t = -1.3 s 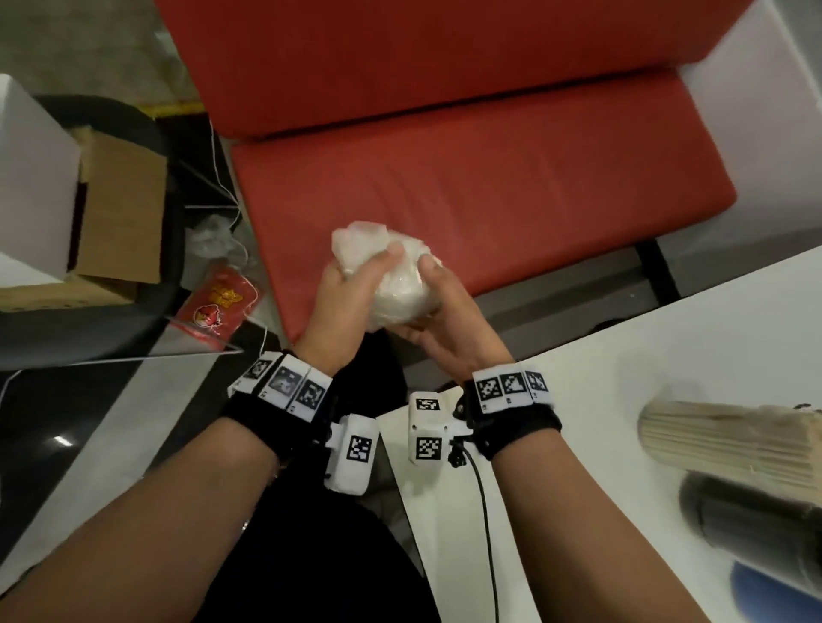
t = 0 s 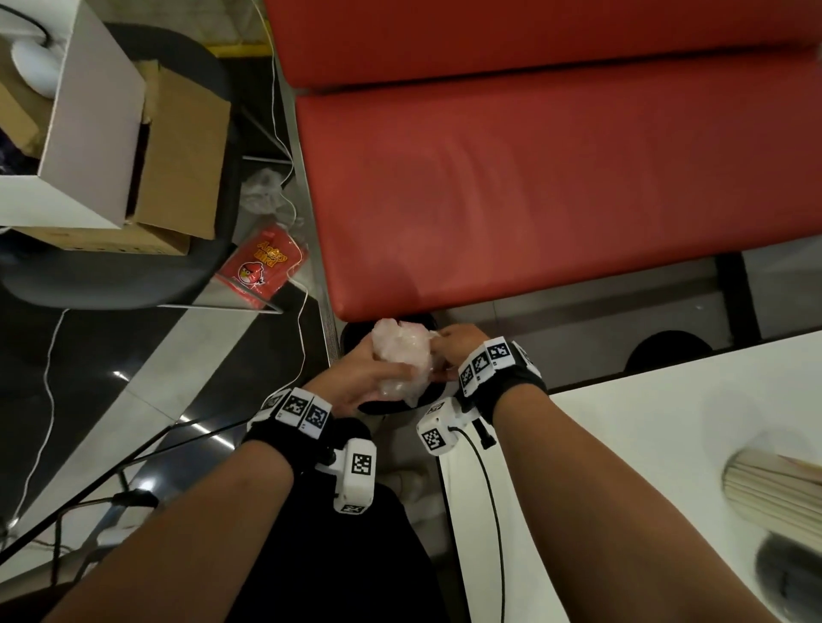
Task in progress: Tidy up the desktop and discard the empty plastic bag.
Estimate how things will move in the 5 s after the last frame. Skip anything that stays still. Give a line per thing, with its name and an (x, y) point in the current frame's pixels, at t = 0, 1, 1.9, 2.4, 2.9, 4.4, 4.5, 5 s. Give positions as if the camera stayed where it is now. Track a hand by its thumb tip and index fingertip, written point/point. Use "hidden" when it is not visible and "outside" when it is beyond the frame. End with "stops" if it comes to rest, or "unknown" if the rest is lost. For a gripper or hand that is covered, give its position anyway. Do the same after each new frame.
clear jar of wooden sticks: (777, 495) (777, 495) (777, 495) outside outside outside outside outside
clear jar of black straws: (791, 575) (791, 575) (791, 575) (791, 575) (791, 575) outside outside outside
left hand: (418, 371)/(407, 339) (385, 348)/(374, 357) outside outside outside outside outside outside
right hand: (427, 353)/(426, 350) (418, 332)/(417, 341) outside outside outside outside outside outside

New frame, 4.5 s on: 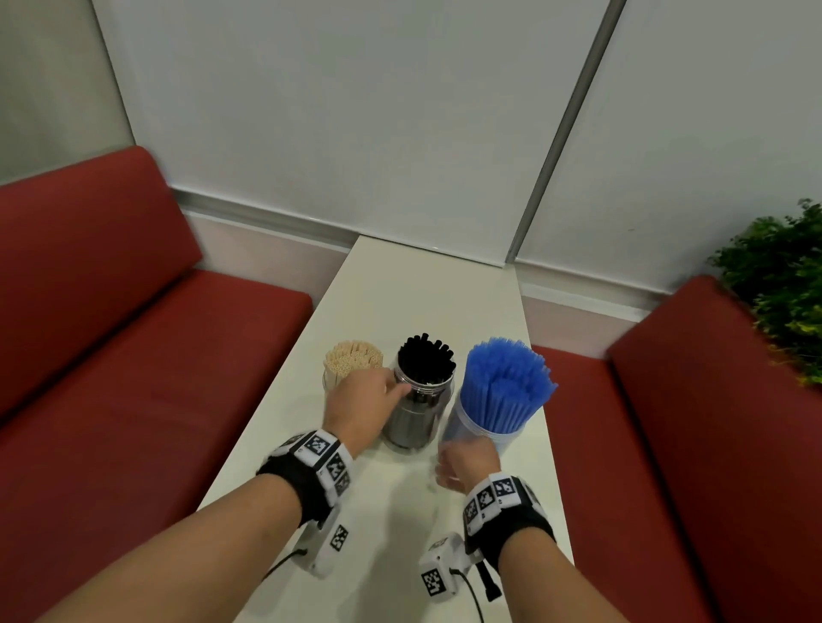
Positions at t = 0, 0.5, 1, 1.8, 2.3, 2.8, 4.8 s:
clear jar of wooden sticks: (349, 366) (355, 389) stops
clear jar of black straws: (419, 392) (423, 373) (423, 373) (423, 373) (423, 373) (423, 373) (421, 383)
container of blue straws: (497, 398) (488, 400) (492, 399) (506, 399) (520, 394) stops
left hand: (408, 379)/(393, 389) (368, 403)/(335, 330) (499, 342)/(479, 316) (511, 349)/(503, 346) (508, 316)/(494, 305) (503, 308)/(488, 309) (444, 374)/(415, 352)
right hand: (444, 451)/(441, 447) (468, 427)/(506, 404) (462, 412)/(522, 356) (478, 404)/(515, 361) (516, 401)/(566, 351) (554, 366)/(573, 332) (409, 349)/(406, 347)

